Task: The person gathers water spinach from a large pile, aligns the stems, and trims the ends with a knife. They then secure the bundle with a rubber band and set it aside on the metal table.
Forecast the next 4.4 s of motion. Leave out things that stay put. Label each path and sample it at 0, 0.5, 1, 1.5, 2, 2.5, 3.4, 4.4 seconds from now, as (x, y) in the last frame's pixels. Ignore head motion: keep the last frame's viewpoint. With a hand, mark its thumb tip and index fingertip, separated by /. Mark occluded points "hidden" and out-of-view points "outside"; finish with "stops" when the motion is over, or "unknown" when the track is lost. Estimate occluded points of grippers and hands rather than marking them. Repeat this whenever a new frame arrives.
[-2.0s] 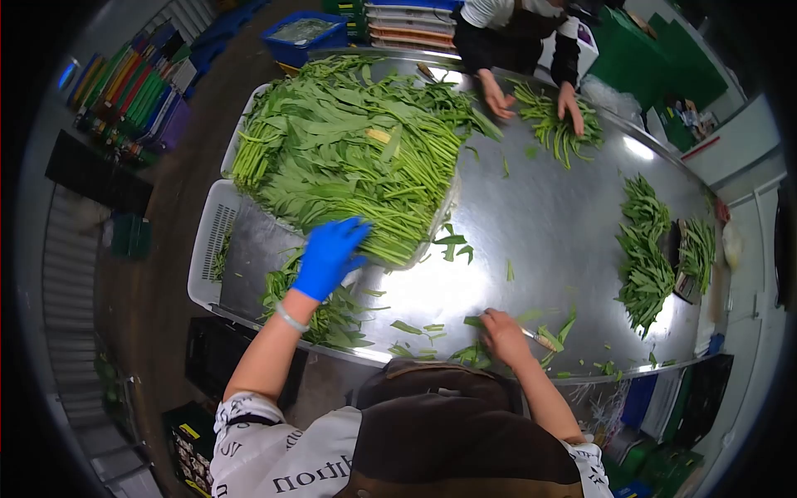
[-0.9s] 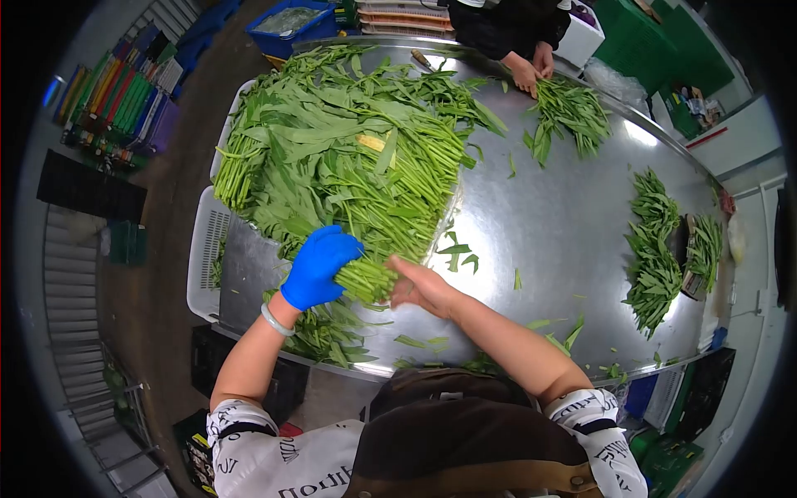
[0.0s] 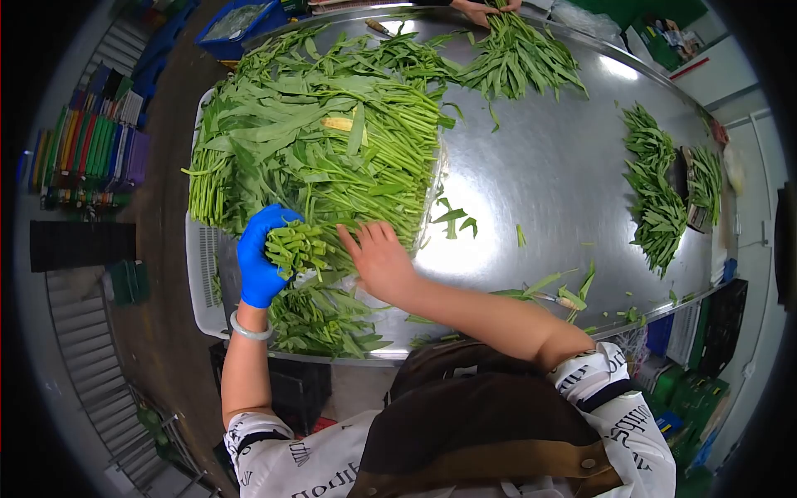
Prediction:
bunch of water spinach: (293, 239) (312, 253) (225, 309) (350, 356) (443, 353) (441, 361) (464, 376) (525, 374)
small wooden-handled knife: (555, 299) (555, 299) (555, 299) (555, 299) (540, 320) (542, 317) hidden hidden
left hand: (304, 246)/(291, 223) (326, 271)/(339, 216) (123, 356)/(109, 306) (347, 333)/(357, 295) (449, 325)/(461, 304) (448, 331)/(460, 312) (479, 365)/(488, 345) (481, 334)/(481, 313)
right hand: (356, 275)/(349, 225) (363, 288)/(343, 237) (490, 289)/(481, 273) (563, 305)/(560, 291) (549, 312)/(546, 301) (543, 332)/(546, 319) (500, 334)/(501, 327) (550, 408)/(534, 352)

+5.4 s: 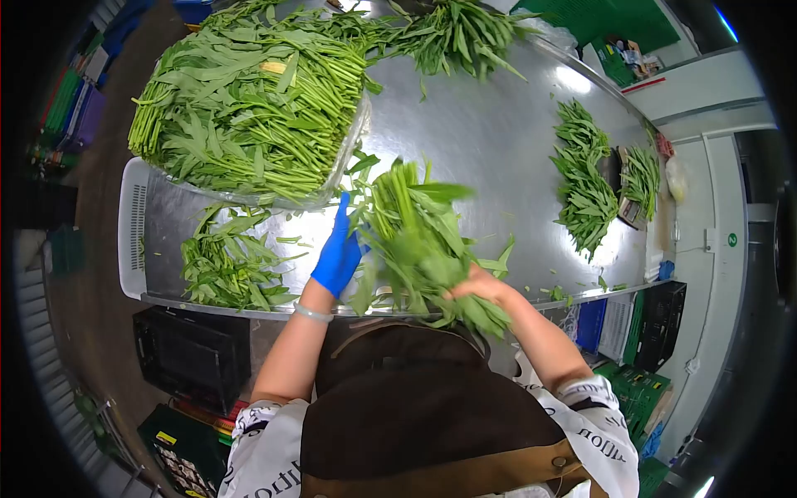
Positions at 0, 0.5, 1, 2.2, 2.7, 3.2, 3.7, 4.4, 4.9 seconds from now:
bunch of water spinach: (426, 249) (434, 254) (441, 257) (463, 283) (464, 302) (468, 316) (467, 321) (456, 310) (449, 304)
left hand: (347, 217)/(352, 204) (372, 230)/(376, 212) (370, 233)/(375, 219) (340, 210)/(354, 209) (341, 217)/(343, 205) (357, 225)/(366, 219) (379, 217)/(386, 224) (341, 211)/(345, 198) (389, 248)/(401, 232)
right hand: (450, 296)/(441, 266) (472, 283)/(469, 247) (506, 305)/(502, 255) (516, 327)/(507, 286) (524, 337)/(510, 301) (525, 337)/(499, 325) (520, 336)/(500, 322) (514, 340)/(503, 306) (507, 334)/(502, 295)

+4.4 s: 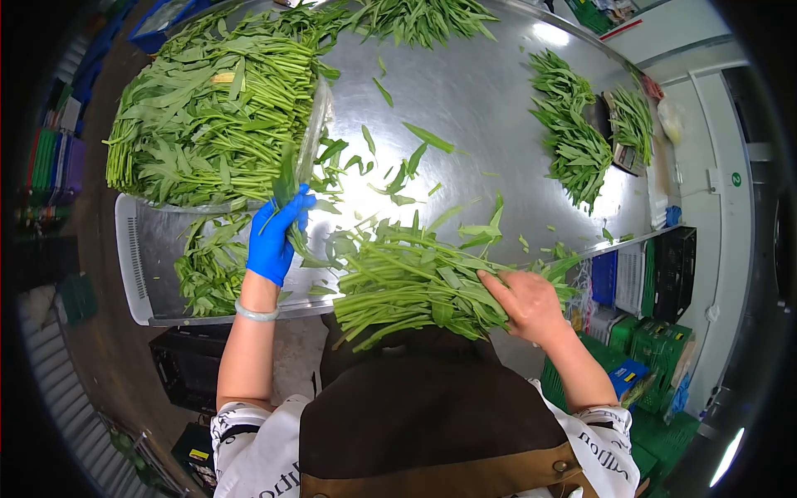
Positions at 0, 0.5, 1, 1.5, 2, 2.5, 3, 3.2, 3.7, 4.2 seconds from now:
bunch of water spinach: (436, 284) (427, 279) (424, 266) (458, 241) (454, 251) (450, 254) (451, 260) (447, 261) (449, 256) (449, 254)
left hand: (299, 201)/(304, 187) (346, 230)/(358, 211) (332, 212)/(338, 201) (413, 257)/(393, 188) (401, 230)/(377, 195) (328, 179)/(330, 173) (283, 156)/(283, 149) (389, 221)/(387, 187) (347, 242)/(341, 230) (353, 238)/(360, 214)
right hand: (506, 309)/(484, 274) (497, 303)/(481, 262) (490, 311)/(484, 266) (489, 309)/(485, 270) (490, 315)/(481, 272) (491, 318)/(482, 269) (492, 320)/(480, 269) (486, 324)/(473, 276) (488, 318)/(477, 271) (494, 320)/(481, 273)

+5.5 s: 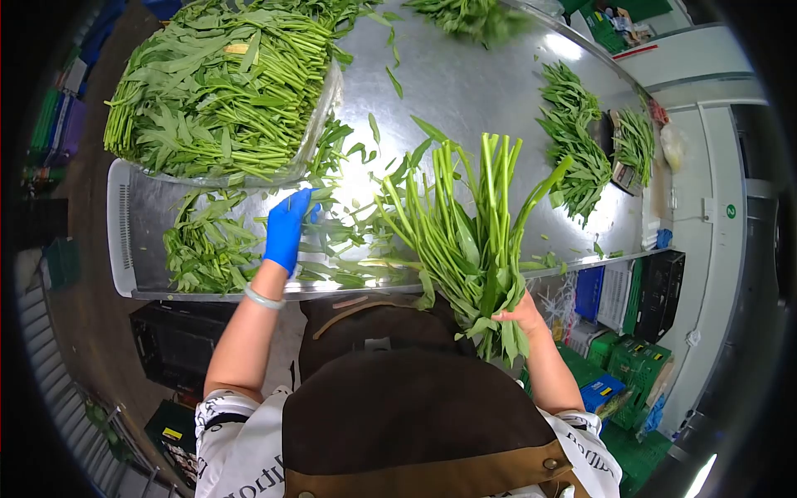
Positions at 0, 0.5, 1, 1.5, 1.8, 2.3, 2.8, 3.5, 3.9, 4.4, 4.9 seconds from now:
bunch of water spinach: (471, 247) (449, 249) (441, 245) (439, 241) (433, 244) (446, 226) (397, 222) (294, 201) (349, 293) (514, 155) (420, 198)
left hand: (310, 196)/(319, 192) (393, 232)/(405, 219) (360, 225)/(369, 222) (335, 193)/(344, 180) (382, 218)/(391, 205) (352, 241)/(341, 210) (346, 203)/(382, 192) (292, 157)/(332, 148) (387, 304)/(405, 294) (319, 178)/(326, 180) (416, 236)/(419, 236)
right hand: (492, 317)/(487, 271) (473, 320)/(463, 279) (470, 299)/(474, 269) (466, 285)/(474, 242) (460, 289)/(463, 243) (476, 272)/(485, 229) (432, 277)/(426, 225) (381, 290)/(393, 213) (401, 270)/(386, 256) (479, 247)/(474, 237) (418, 250)/(410, 243)

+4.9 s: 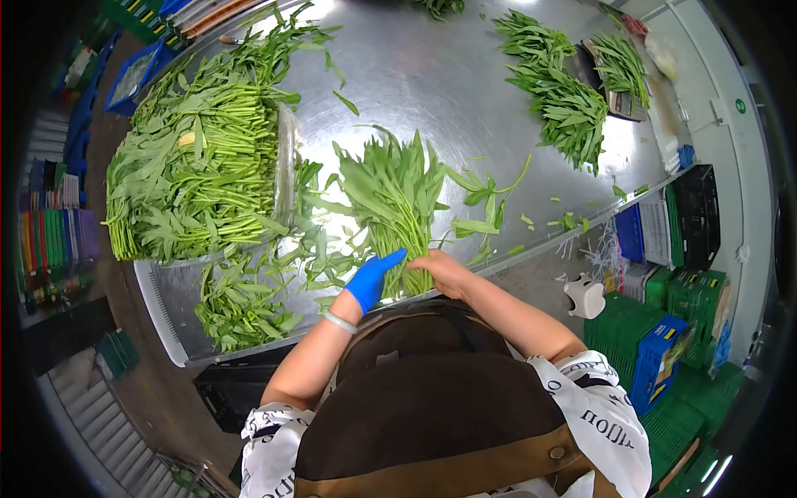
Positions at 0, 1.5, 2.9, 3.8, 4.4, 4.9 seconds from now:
bunch of water spinach: (396, 212) (448, 157) (399, 182) (400, 194) (432, 183) (425, 184)
left hand: (401, 252)/(409, 248) (381, 242)/(381, 228) (396, 276)/(396, 264) (299, 223)/(300, 204) (230, 222)/(231, 202) (488, 352)/(520, 317)
right hand: (408, 264)/(401, 258) (508, 186)/(500, 178) (404, 266)/(413, 235) (427, 273)/(435, 243) (459, 261)/(460, 241) (461, 255)/(460, 237)

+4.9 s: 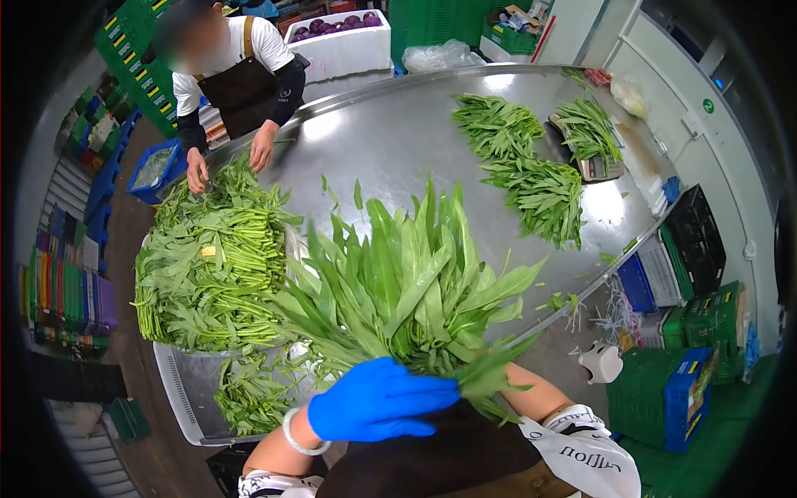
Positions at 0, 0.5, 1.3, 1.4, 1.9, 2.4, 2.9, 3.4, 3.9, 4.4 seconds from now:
bunch of water spinach: (405, 296) (414, 309) (410, 281) (414, 278) (409, 270) (411, 275) (413, 283) (425, 285) (428, 291) (434, 295)
left hand: (431, 423)/(451, 397) (361, 298)/(348, 279) (277, 376)/(276, 345) (314, 391)/(320, 367) (401, 363)/(408, 342) (393, 321)/(384, 305) (403, 339)/(400, 329) (358, 407)/(357, 397) (401, 369)/(414, 352) (327, 333)/(339, 320)
right hand: (441, 352)/(438, 337) (428, 342)/(423, 328) (427, 329)/(427, 311) (435, 323)/(436, 306) (425, 321)/(437, 299) (424, 326)/(427, 308) (431, 327)/(432, 312) (446, 324)/(457, 306) (441, 334)/(450, 311) (440, 333)/(450, 311)

